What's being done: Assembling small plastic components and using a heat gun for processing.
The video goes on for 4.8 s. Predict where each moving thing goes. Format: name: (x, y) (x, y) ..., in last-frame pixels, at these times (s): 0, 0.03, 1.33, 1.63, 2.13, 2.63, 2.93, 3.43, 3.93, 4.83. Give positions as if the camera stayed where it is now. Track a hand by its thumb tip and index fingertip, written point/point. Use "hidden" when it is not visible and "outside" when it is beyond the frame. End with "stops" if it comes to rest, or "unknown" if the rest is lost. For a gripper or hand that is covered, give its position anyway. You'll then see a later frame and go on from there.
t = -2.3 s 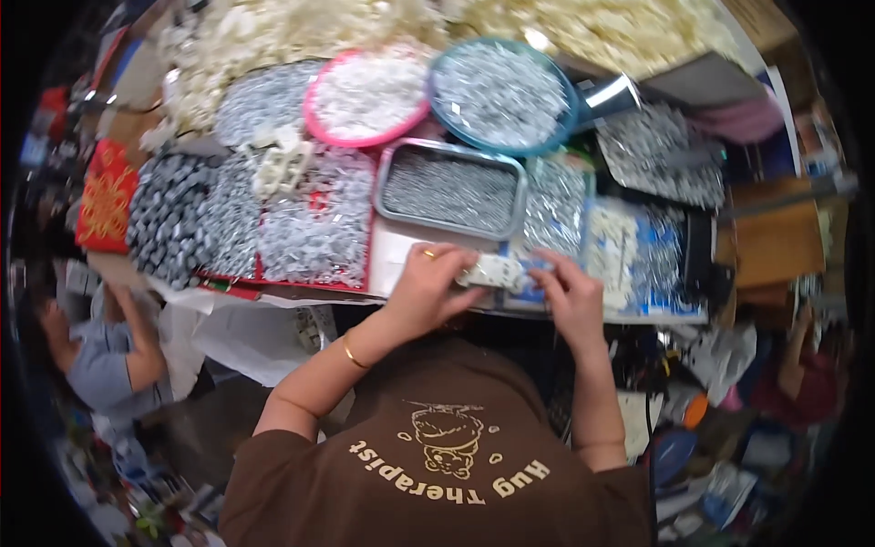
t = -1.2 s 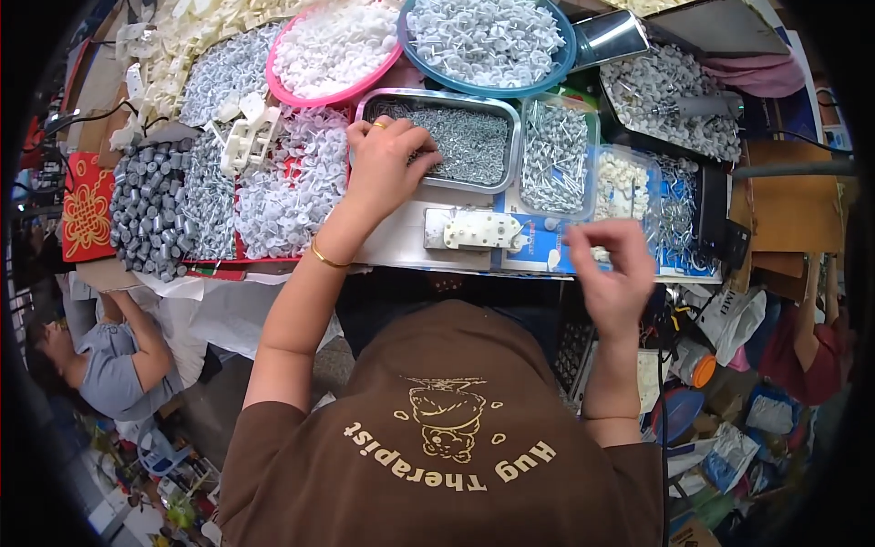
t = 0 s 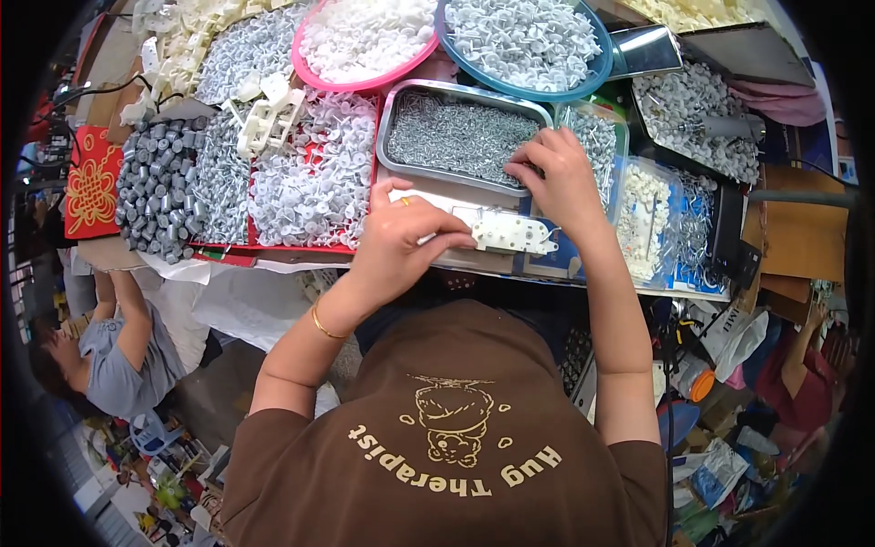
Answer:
assembled white plastic gearbox: (511, 232) (511, 232) (511, 232) (511, 232) (511, 232) (511, 232) (511, 232) (511, 232) (511, 232) (535, 235)
grey electric screwdriver: (729, 126) (729, 126) (729, 126) (729, 126) (729, 126) (729, 126) (729, 126) (738, 125) (748, 156) (665, 263)
left hand: (465, 243)/(464, 236) (468, 248)/(464, 242) (483, 191)/(483, 184) (515, 261)/(505, 250) (474, 168)/(476, 156) (477, 158)/(471, 157) (460, 155)/(455, 152) (454, 151)/(441, 156) (500, 216)/(511, 205) (533, 253)/(540, 224)
right hand: (513, 169)/(518, 161) (514, 169)/(519, 162) (525, 154)/(531, 152) (528, 192)/(532, 184) (523, 162)/(530, 154) (530, 159)/(533, 151) (545, 233)/(545, 225) (702, 104)/(746, 111) (744, 145)/(715, 123) (593, 252)/(578, 213)

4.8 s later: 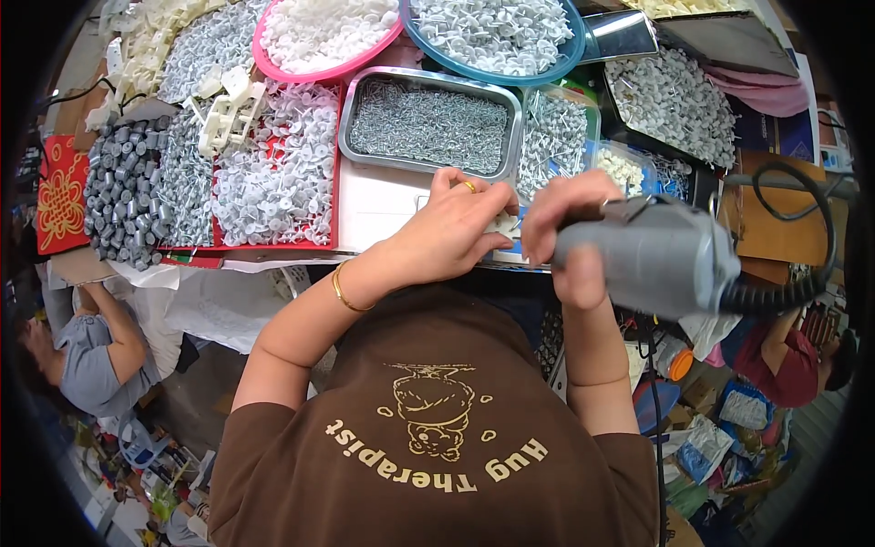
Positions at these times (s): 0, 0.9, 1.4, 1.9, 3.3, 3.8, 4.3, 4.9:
assembled white plastic gearbox: (505, 226) (475, 221) (455, 226) (450, 225) hidden hidden hidden hidden
grey electric screwdriver: (643, 254) (576, 175) (538, 182) (546, 254) (691, 108) stops
white plastic gearbox base: hidden hidden hidden hidden hidden hidden (183, 135) (449, 212)
bent metal wire rod: hidden hidden hidden hidden hidden hidden (707, 180) (590, 181)
left hand: (503, 243)/(510, 213) (462, 248)/(449, 210) (465, 241)/(451, 214) (463, 241)/(449, 212) (238, 280)/(243, 252) (211, 157)/(197, 140) (176, 171)/(181, 169) (428, 237)/(428, 207)
right hand: (567, 244)/(550, 202) (487, 181)/(500, 166) (426, 198)/(450, 175) (428, 255)/(459, 208) (721, 125)/(713, 116) (658, 188)/(665, 191) (702, 190)/(702, 186) (587, 181)/(579, 159)

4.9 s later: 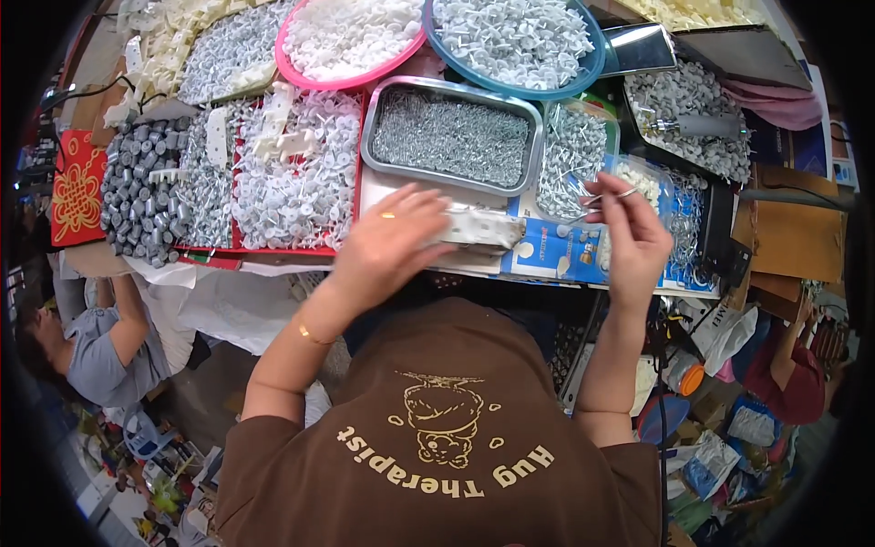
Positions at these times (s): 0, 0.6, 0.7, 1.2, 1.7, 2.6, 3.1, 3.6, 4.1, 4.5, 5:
white plastic gearbox base: (472, 227) (507, 234) (507, 235) (504, 231) (501, 238) (478, 235) stops
bent metal wire rod: (608, 197) (534, 220) (532, 221) (516, 240) (498, 260) stops
small pale gear on shaft: hidden hidden hidden hidden hidden hidden hidden hidden (541, 147) (538, 169) (462, 177)
left hand: (447, 247)/(448, 218) (472, 251)/(473, 231) (476, 256)/(475, 237) (484, 248)/(470, 235) (491, 254)/(482, 236) (358, 178)/(363, 166) (487, 237)/(483, 231) (492, 235)/(490, 231) (349, 78)/(359, 69) (322, 51)/(316, 47) (440, 168)/(453, 163)
right hand: (605, 196)/(598, 173) (557, 228)/(544, 213) (556, 227)/(543, 213) (513, 268)/(513, 255) (563, 175)/(576, 180) (513, 236)/(518, 229) (569, 106)/(581, 104) (567, 45)/(577, 45) (551, 154)/(553, 137) (549, 175)/(549, 164) (491, 167)/(492, 166)

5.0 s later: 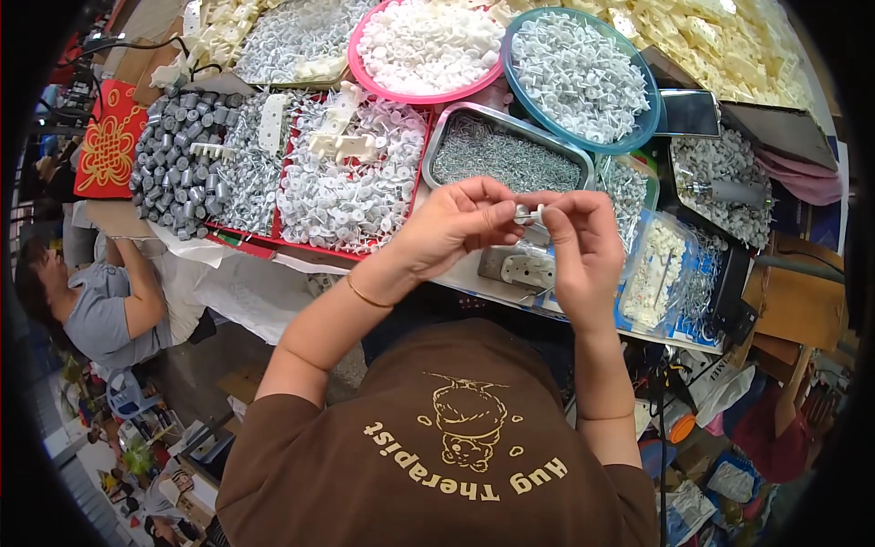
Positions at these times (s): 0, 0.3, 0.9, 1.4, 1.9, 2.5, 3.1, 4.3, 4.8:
left hand: (503, 203)/(514, 198) (493, 208)/(505, 209) (511, 252)/(510, 245) (527, 265)/(524, 256) (520, 264)/(525, 245) (317, 34)/(306, 36) (512, 218)/(511, 206) (440, 235)/(440, 226) (250, 167)/(246, 161)
right hand: (552, 211)/(552, 210) (545, 222)/(549, 220) (509, 156)/(517, 148) (517, 174)/(530, 172) (561, 198)/(565, 191) (599, 229)/(604, 222) (542, 217)/(536, 206) (550, 275)/(546, 248) (698, 182)/(701, 177)

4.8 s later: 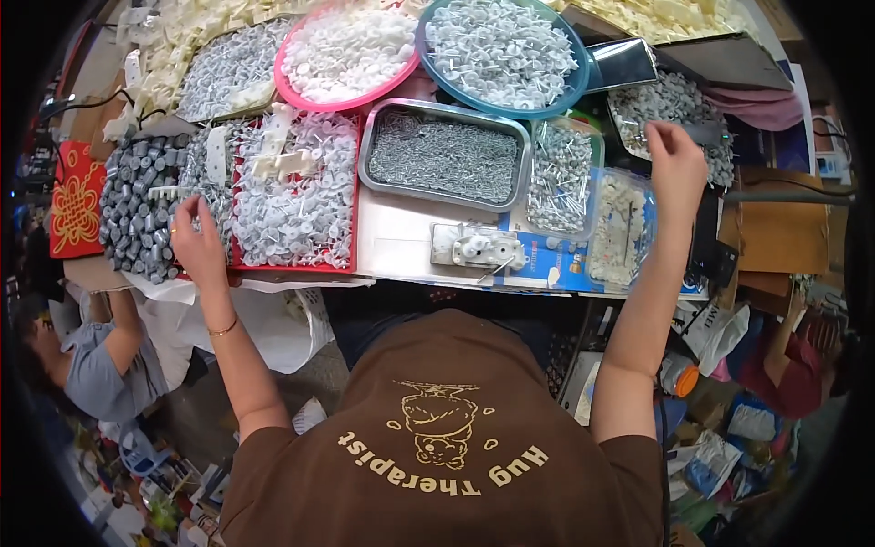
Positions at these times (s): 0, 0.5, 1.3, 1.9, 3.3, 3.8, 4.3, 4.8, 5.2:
white perforated gearbox cover: hidden hidden hidden hidden (602, 65) (587, 196) (563, 243) (542, 255) (569, 248)
grey metal cylinder flywheel: hidden hidden hidden hidden (188, 226) (360, 212) (509, 247) stops
left hand: (205, 203)/(200, 198) (282, 202)/(280, 186) (441, 247)/(451, 238) (468, 275)/(471, 271) (208, 226)/(194, 225) (377, 217)/(365, 190) (515, 266)/(508, 237) (506, 265)/(503, 238) (503, 263)/(505, 240)
right hand: (643, 129)/(646, 125) (629, 112)/(638, 111) (530, 257)/(534, 247) (494, 252)/(495, 241) (633, 40)/(640, 23) (579, 189)/(573, 174) (528, 247)/(534, 237) (517, 247)/(524, 246) (537, 243)/(539, 235)

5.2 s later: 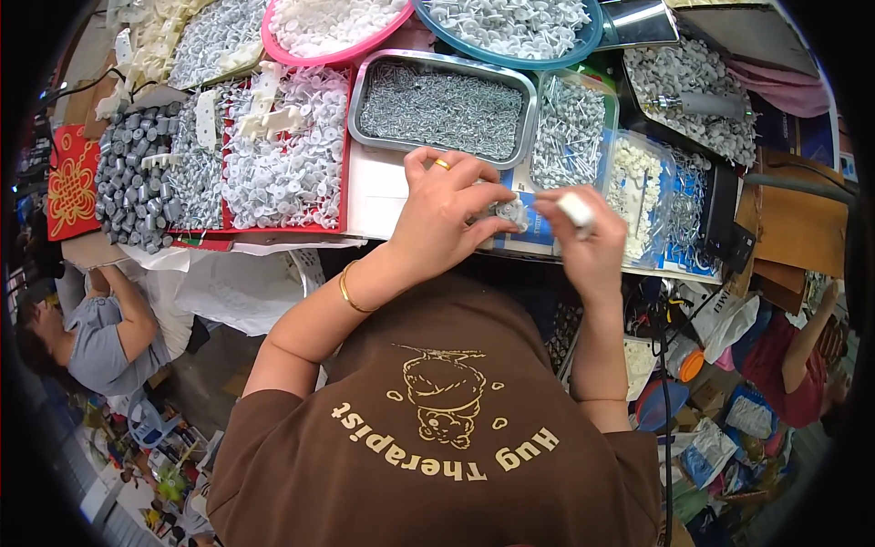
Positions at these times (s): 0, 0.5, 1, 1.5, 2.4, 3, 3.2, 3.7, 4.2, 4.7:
white perforated gearbox cover: (576, 212) (601, 224) (591, 229) (578, 217) (477, 210) (484, 203) stops
left hand: (502, 225)/(505, 200) (506, 222)/(516, 198) (501, 224)/(508, 195) (498, 228)/(509, 174) (452, 235)/(452, 196) (465, 232)/(465, 193) (464, 234)/(463, 197) (467, 231)/(470, 186) (471, 242)/(479, 189) (462, 231)/(471, 192)
right hand: (541, 204)/(542, 196) (569, 201)/(567, 201) (555, 206)/(555, 207) (557, 219)/(571, 199) (483, 230)/(481, 193) (508, 227)/(510, 188) stops

